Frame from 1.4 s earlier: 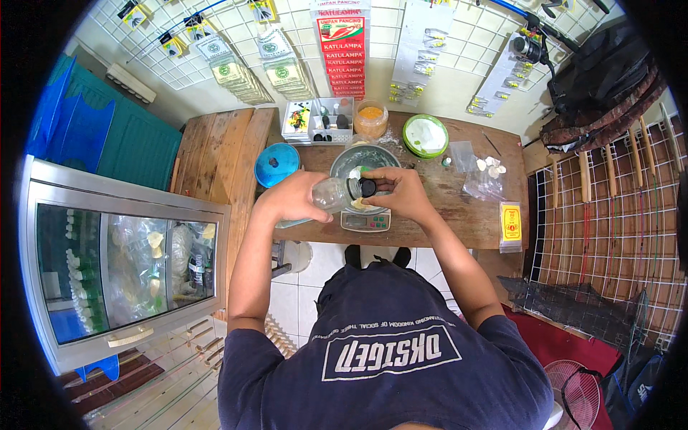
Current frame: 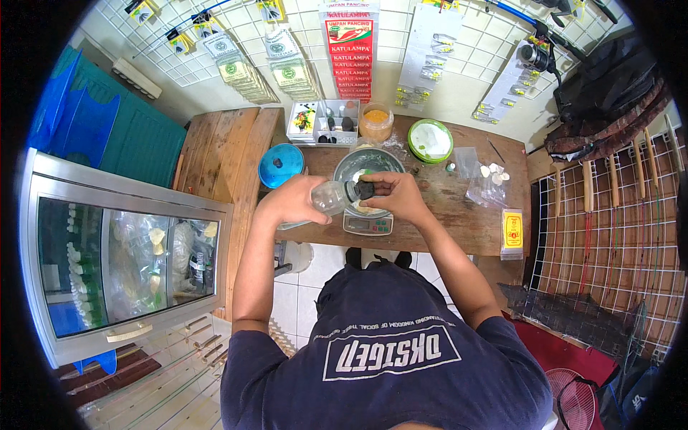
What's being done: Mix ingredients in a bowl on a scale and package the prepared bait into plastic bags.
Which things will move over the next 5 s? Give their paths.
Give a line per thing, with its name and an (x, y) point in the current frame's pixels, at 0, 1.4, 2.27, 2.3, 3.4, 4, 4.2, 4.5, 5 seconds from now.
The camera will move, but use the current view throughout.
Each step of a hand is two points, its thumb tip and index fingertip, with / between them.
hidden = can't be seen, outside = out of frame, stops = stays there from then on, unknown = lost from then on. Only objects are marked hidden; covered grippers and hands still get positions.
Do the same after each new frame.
clear bottle: (332, 197) (331, 214) (329, 217) (329, 216) (332, 218) (332, 217) (333, 217) (337, 216) (352, 229)
black bottle cap: (365, 189) (372, 167) (375, 172) (375, 170) (366, 167) (368, 197) (367, 196) (365, 192) (362, 212)
left hand: (326, 222)/(325, 196) (347, 227)/(326, 197) (346, 230)/(327, 200) (346, 230)/(327, 199) (348, 229)/(328, 201) (349, 230)/(331, 202) (349, 228)/(330, 202) (353, 229)/(336, 201) (357, 245)/(362, 207)
right hand: (365, 204)/(363, 179) (370, 181)/(369, 161) (375, 185)/(373, 165) (375, 185)/(373, 165) (368, 181)/(363, 157) (377, 199)/(362, 194) (374, 198)/(358, 194) (361, 211)/(343, 185) (377, 218)/(346, 212)

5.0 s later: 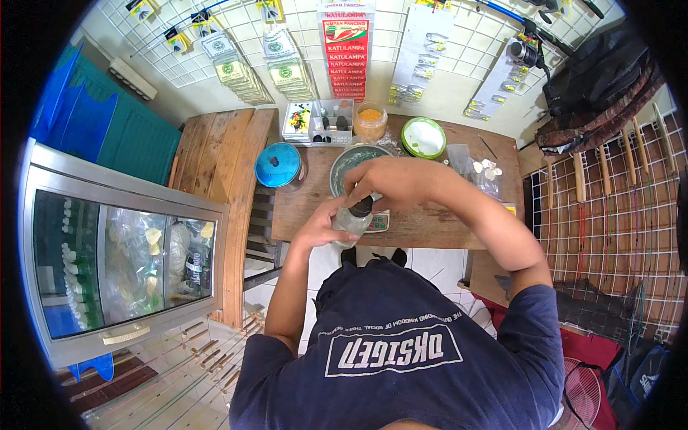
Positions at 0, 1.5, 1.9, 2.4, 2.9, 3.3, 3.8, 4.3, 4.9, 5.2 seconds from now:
clear bottle: (350, 224) (419, 191) (411, 183) (431, 150) (462, 142) (472, 148) (468, 148) stops
black bottle cap: (361, 204) (445, 173) (437, 159) (450, 140) (476, 136) stops
metal mixing bowl: (357, 170) (357, 170) (357, 170) (357, 170) (357, 170) (357, 170) (357, 170) (370, 178) (362, 184) (367, 185)
left hand: (356, 239)/(360, 202) (411, 211)/(437, 188) (408, 196)/(434, 172) (435, 172)/(430, 135) (466, 162)/(462, 129) (469, 164)/(468, 138) (464, 164)/(463, 141) (358, 162)/(350, 150) (333, 186)/(328, 172) (335, 188)/(330, 171)
right hand: (376, 210)/(346, 204) (438, 193)/(438, 158) (444, 177)/(424, 147) (454, 154)/(445, 129) (472, 144)/(475, 134) (472, 149)/(479, 143) (471, 148)/(477, 141) (398, 173)/(401, 162) (378, 179)/(380, 181) (385, 173)/(380, 167)

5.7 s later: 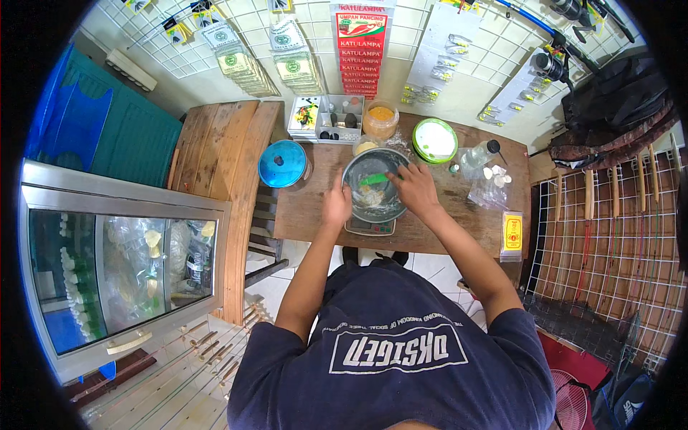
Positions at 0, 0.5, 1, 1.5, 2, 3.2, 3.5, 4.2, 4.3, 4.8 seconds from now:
metal mixing bowl: (377, 185) (377, 184) (377, 185) (375, 184) (377, 178) (374, 183) (376, 184) (394, 178) (407, 184) (435, 203)
green plastic spoon: (375, 180) (373, 175) (378, 174) (386, 175) (367, 199) (368, 178) (384, 176) (389, 192) (403, 196) (428, 211)
left hand: (343, 187)/(339, 167) (345, 183)/(341, 164) (345, 183)/(340, 163) (342, 176)/(339, 161) (345, 177)/(339, 164) (341, 180)/(335, 169) (346, 177)/(341, 164) (360, 173)/(354, 160) (374, 176)/(369, 162) (409, 189)/(407, 177)
right hand: (399, 183)/(389, 175) (400, 179)/(388, 170) (404, 180)/(393, 170) (409, 184)/(403, 174) (383, 217)/(385, 211) (388, 185)/(392, 186) (407, 179)/(400, 171) (406, 205)/(404, 201) (420, 209)/(419, 204) (442, 225)/(441, 219)

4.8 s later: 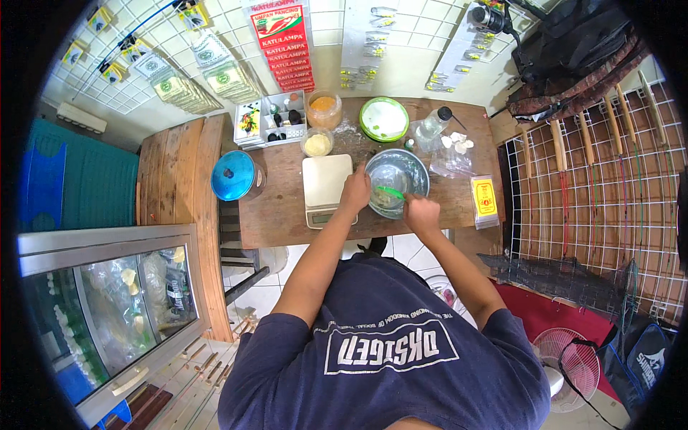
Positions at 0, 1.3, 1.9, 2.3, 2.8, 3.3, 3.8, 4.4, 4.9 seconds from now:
green plastic spoon: (390, 192) (401, 176) (403, 190) (384, 207) (390, 212) (410, 207) (407, 190) (391, 187) (382, 207)
right hand: (407, 204)/(406, 198) (414, 175)/(416, 179) (416, 189)/(421, 191) (393, 205)/(396, 211) (399, 207)/(402, 206) (419, 192)/(420, 194) (416, 185)/(417, 188) (405, 190)/(405, 194) (398, 209)/(398, 206)

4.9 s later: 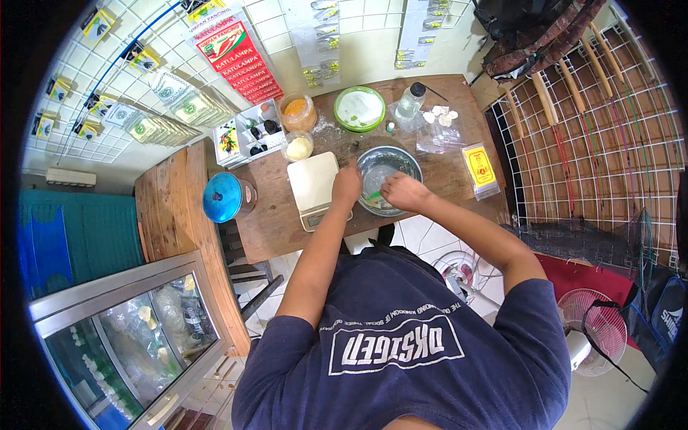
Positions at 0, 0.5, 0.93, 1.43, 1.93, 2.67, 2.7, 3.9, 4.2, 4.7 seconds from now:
green plastic spoon: (374, 197) (373, 182) (398, 174) (392, 176) (388, 198) (375, 197) (375, 197) (397, 186) stops
right hand: (391, 196)/(390, 193) (394, 181)/(386, 176) (415, 172)/(412, 171) (407, 175)/(410, 176) (402, 209)/(405, 209) (389, 205)/(393, 202) (386, 202)/(390, 200) (413, 188)/(408, 184) (409, 199)/(402, 190) (412, 194)/(408, 185)

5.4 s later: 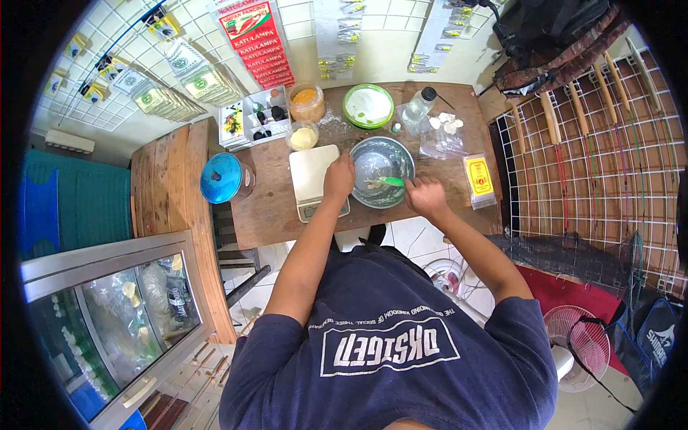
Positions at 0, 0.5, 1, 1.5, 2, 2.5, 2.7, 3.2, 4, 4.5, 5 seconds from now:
green plastic spoon: (392, 182) (391, 181) (389, 180) (374, 179) (386, 164) (379, 184) (392, 185) (395, 179) (391, 193) (384, 184) (382, 186)
right hand: (408, 192)/(410, 188) (408, 190)/(409, 186) (405, 185)/(407, 182) (395, 185)/(390, 180) (406, 172)/(404, 167) (400, 187)/(396, 182) (409, 187)/(405, 182) (413, 192)/(410, 183) (398, 188)/(404, 192) (400, 182)/(406, 183) (396, 183)/(404, 184)

